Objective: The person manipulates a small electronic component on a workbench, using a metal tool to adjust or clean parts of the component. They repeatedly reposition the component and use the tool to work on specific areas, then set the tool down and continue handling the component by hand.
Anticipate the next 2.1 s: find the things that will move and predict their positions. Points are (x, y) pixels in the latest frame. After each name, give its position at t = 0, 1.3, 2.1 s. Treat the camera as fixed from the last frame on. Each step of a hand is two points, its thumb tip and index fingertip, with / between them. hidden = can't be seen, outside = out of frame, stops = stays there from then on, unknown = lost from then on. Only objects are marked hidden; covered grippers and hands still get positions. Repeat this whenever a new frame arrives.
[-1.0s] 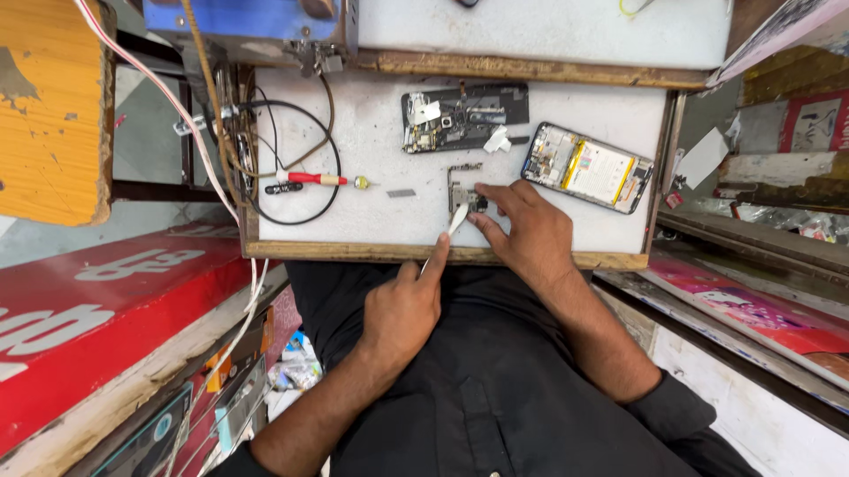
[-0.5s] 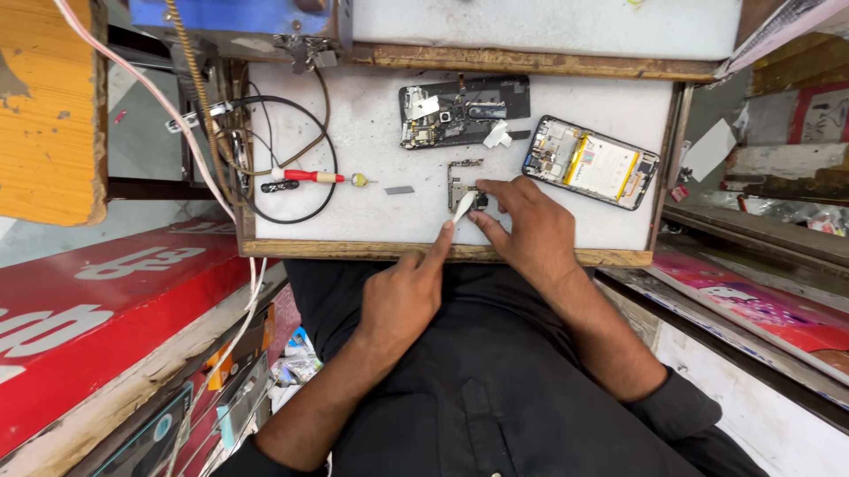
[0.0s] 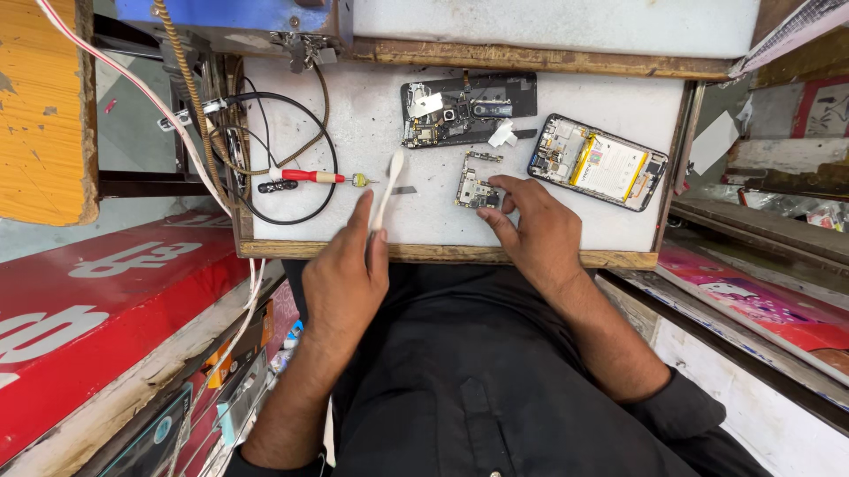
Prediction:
white toothbrush: (381, 212) (323, 112) (323, 112)
L-shaped phone circuit board: (478, 187) (503, 208) (495, 207)
small flat gray metal blade: (403, 189) hidden (462, 226)
left hand: (378, 231)/(365, 190) (409, 206)/(407, 192) (461, 236)/(457, 226)
right hand: (482, 214)/(498, 182) (524, 224)/(506, 203) (507, 230)/(502, 202)

